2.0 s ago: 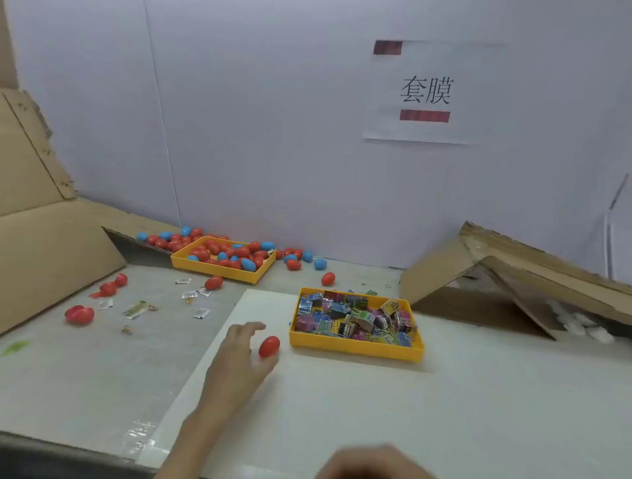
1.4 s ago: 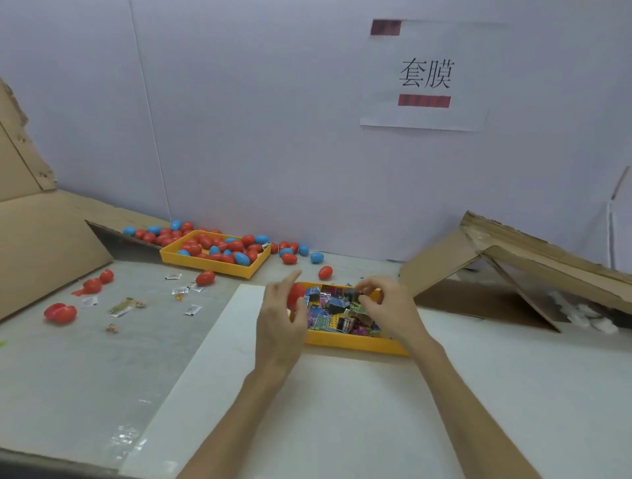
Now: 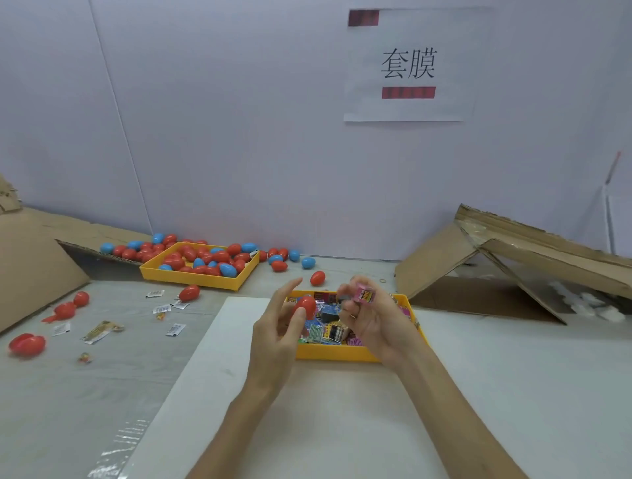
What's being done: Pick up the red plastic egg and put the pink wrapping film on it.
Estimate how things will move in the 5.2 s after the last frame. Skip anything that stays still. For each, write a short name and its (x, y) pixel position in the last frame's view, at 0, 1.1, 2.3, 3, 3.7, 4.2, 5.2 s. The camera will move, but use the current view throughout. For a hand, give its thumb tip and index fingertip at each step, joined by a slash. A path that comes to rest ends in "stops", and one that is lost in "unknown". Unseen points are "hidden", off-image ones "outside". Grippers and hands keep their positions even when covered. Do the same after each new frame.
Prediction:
pink wrapping film: (363, 293) (333, 307) (314, 299) (334, 295) (321, 297) (327, 294) (331, 316)
left hand: (302, 304)/(305, 280) (322, 312)/(327, 297) (304, 297)/(317, 297) (296, 294)/(321, 286) (306, 299)/(315, 288) (312, 304)/(311, 296) (303, 297)/(312, 289)
right hand: (348, 288)/(352, 286) (320, 305)/(329, 297) (324, 304)/(314, 292) (342, 296)/(337, 282) (328, 297)/(326, 286) (335, 291)/(330, 279) (327, 304)/(321, 287)

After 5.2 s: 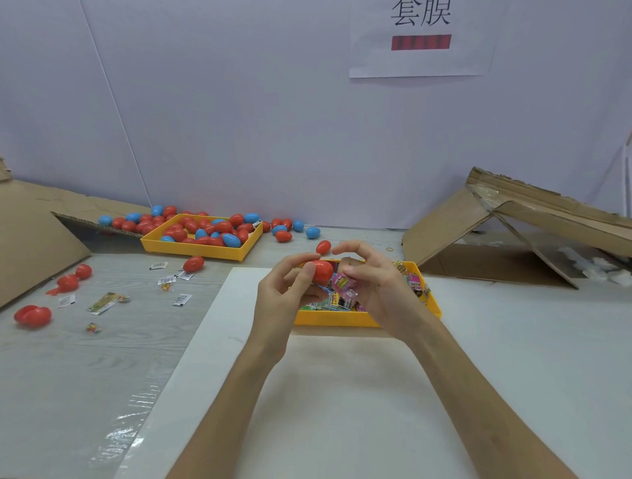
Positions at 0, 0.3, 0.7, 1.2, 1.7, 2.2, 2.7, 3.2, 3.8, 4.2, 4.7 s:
red plastic egg: (321, 271) (322, 275) (321, 275) (316, 267) (318, 266) (325, 269) (339, 281) (330, 274) (323, 271) (321, 269) (315, 268)
pink wrapping film: (342, 281) (338, 278) (338, 274) (336, 280) (339, 257) (348, 253) (341, 267) (341, 260) (339, 260) (339, 257) (343, 256)
left hand: (313, 262)/(321, 255) (319, 266)/(323, 259) (322, 267)/(322, 260) (320, 268)/(317, 253) (317, 269)/(308, 252) (324, 272)/(317, 256) (332, 275)/(335, 254) (325, 270)/(327, 257) (322, 269)/(321, 263) (319, 268)/(315, 255) (316, 269)/(312, 245)
right hand: (337, 269)/(330, 252) (335, 266)/(331, 251) (337, 262)/(332, 251) (330, 266)/(330, 255) (343, 256)/(343, 245) (351, 249)/(356, 238) (349, 257)/(340, 243) (349, 258)/(344, 242) (346, 256)/(339, 246) (351, 251)/(340, 240) (347, 256)/(346, 238)

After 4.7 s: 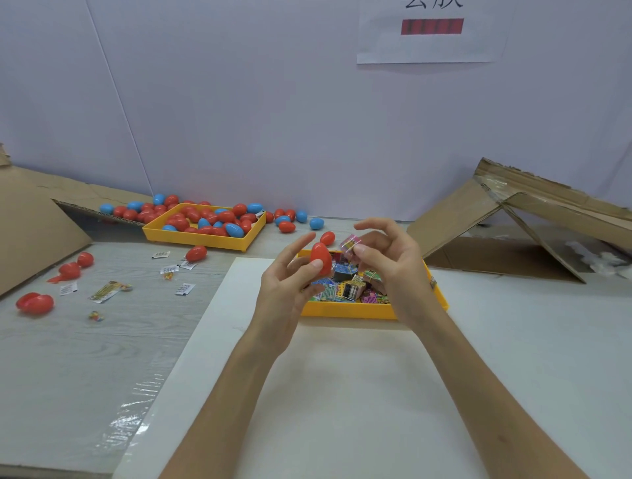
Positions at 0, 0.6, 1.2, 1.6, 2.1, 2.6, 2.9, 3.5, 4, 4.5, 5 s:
pink wrapping film: (351, 246) (348, 252) (336, 255) (332, 256) (332, 259) (334, 257) (335, 255) (329, 251) (343, 244) (329, 251) (328, 250)
left hand: (322, 259)/(318, 235) (329, 262)/(330, 245) (336, 260)/(330, 237) (334, 266)/(324, 243) (336, 270)/(323, 249) (336, 269)/(323, 250) (334, 268)/(322, 246) (322, 258)/(317, 240) (323, 257)/(314, 243) (325, 262)/(308, 253) (325, 258)/(308, 246)
right hand: (355, 246)/(353, 228) (359, 241)/(340, 237) (345, 250)/(338, 238) (341, 255)/(334, 241) (341, 253)/(340, 255) (343, 250)/(339, 255) (344, 247)/(339, 253) (339, 250)/(336, 253) (351, 242)/(347, 244) (339, 250)/(336, 253) (333, 258)/(332, 252)

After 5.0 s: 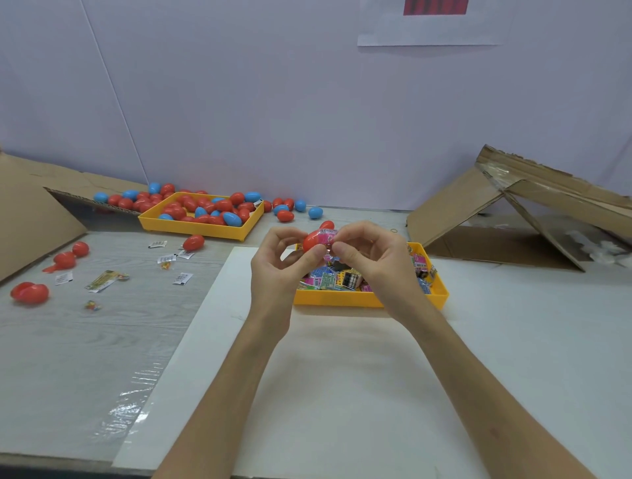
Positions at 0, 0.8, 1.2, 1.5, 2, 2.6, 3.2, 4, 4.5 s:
red plastic egg: (317, 242) (334, 244) (335, 245) (329, 238) (322, 238) (330, 241) (327, 246) (331, 243) (329, 239)
pink wrapping film: (328, 238) (340, 243) (333, 244) (329, 238) (321, 235) (330, 242) stops
left hand: (325, 245)/(307, 234) (324, 251)/(329, 233) (323, 251)/(334, 236) (312, 241)/(331, 233) (311, 241)/(331, 236) (319, 245)/(339, 240) (318, 246)/(338, 249) (326, 249)/(344, 247) (317, 246)/(322, 237)
right hand: (333, 246)/(332, 239) (345, 230)/(322, 233) (341, 237)/(318, 235) (337, 234)/(324, 225) (320, 252)/(321, 225) (327, 251)/(325, 235) (325, 257)/(331, 225) (334, 252)/(342, 232) (328, 246)/(335, 222)

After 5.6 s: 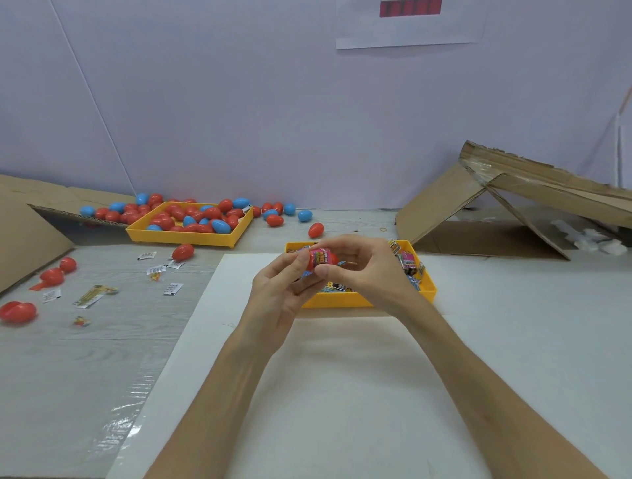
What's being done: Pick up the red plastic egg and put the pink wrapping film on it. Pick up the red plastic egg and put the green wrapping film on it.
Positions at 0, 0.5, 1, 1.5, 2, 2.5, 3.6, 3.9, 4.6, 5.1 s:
red plastic egg: (321, 260) (323, 262) (360, 206) outside hidden hidden hidden hidden hidden hidden
pink wrapping film: (319, 259) (322, 260) (360, 203) outside hidden hidden hidden hidden hidden hidden
red plastic egg: (316, 230) (316, 230) (316, 230) (316, 230) (316, 230) (318, 228) (276, 260) (291, 262) (307, 265) (337, 279)
green wrapping film: hidden hidden hidden hidden hidden hidden (370, 270) (370, 265) (375, 266) (358, 282)
left hand: (306, 251)/(318, 252) (309, 251)/(317, 260) (280, 246)/(296, 259) (291, 253)/(310, 268) (259, 250)/(278, 256) (319, 223)/(311, 213) (285, 244)/(293, 257) (301, 246)/(305, 253) (323, 252)/(322, 256) (357, 283)/(349, 271)
right hand: (315, 266)/(313, 246) (312, 272)/(310, 248) (364, 197)/(353, 198) (432, 221)/(420, 212) (371, 270)/(363, 268) (366, 277)/(364, 271) (357, 273)/(350, 261) (366, 270)/(360, 254) (369, 268)/(371, 271) (356, 281)/(354, 283)

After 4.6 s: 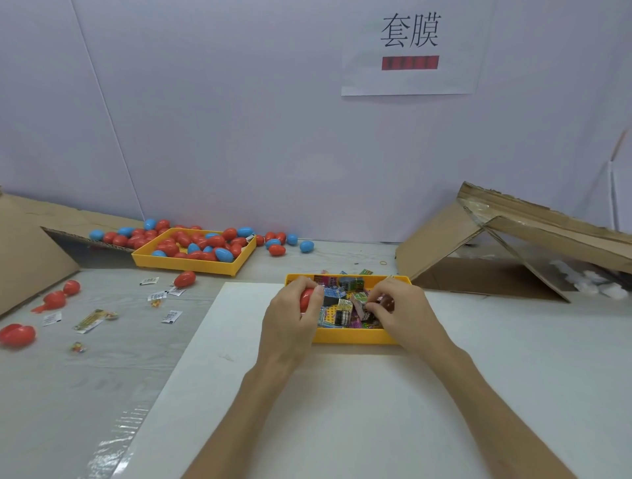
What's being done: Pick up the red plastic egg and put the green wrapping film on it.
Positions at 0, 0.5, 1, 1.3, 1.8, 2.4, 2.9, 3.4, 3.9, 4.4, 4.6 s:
red plastic egg: (306, 299) (336, 314) (331, 308) (321, 300) (312, 298) (317, 298) (313, 293) (328, 300) (314, 294) (308, 293) (302, 292)
green wrapping film: (373, 302) (356, 318) (358, 300) (353, 295) (346, 294) (353, 296) (339, 295) (354, 311) (346, 308) (343, 299) (339, 296)
left hand: (322, 287)/(321, 290) (354, 319)/(347, 307) (358, 313)/(346, 299) (360, 302)/(341, 292) (342, 303)/(330, 292) (351, 302)/(338, 293) (351, 303)/(336, 285) (352, 317)/(350, 300) (345, 302)/(337, 293) (341, 297)/(331, 290) (333, 289)/(325, 288)
right hand: (367, 304)/(369, 307) (354, 317)/(352, 319) (365, 288)/(366, 289) (360, 287)/(359, 286) (344, 297)/(343, 289) (340, 305)/(351, 300) (347, 303)/(342, 279) (356, 323)/(340, 283) (342, 324)/(332, 292) (347, 308)/(352, 289) (341, 295)/(359, 291)

